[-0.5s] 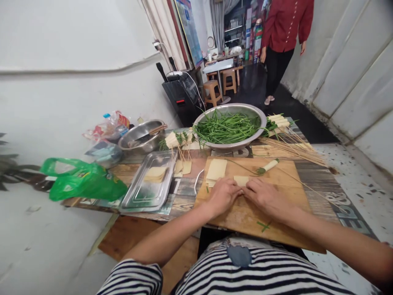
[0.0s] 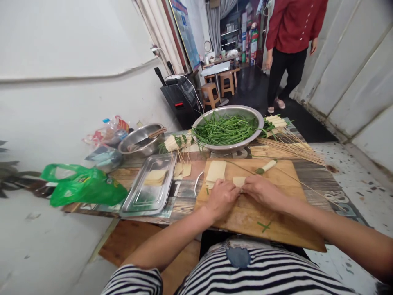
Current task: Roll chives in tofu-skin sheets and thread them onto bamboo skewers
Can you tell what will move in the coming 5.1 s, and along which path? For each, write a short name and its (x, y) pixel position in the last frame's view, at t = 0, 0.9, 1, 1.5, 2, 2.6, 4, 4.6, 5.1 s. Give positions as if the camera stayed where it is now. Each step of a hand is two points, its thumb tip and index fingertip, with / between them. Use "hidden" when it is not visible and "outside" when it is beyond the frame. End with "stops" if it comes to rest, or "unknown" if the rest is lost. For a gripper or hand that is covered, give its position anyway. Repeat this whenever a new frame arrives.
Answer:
left hand: (241, 193)/(238, 194) (240, 191)/(238, 192) (240, 191)/(238, 192) (240, 188)/(236, 193) (239, 188)/(239, 190) (240, 187)/(240, 189) (240, 184)/(235, 188) (241, 182)/(239, 182) (241, 180)/(238, 179)
right hand: (242, 189)/(244, 195) (243, 188)/(247, 195) (243, 188)/(248, 195) (246, 189)/(247, 192) (243, 187)/(247, 193) (242, 185)/(247, 192) (243, 186)/(244, 187) unknown

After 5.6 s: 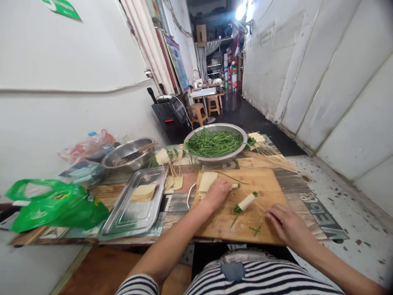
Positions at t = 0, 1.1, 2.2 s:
bamboo skewer with tofu-chive rolls: (246, 202) (239, 200) (235, 192)
right hand: (270, 211)/(265, 215) (257, 211)/(253, 214) (250, 200)/(246, 205)

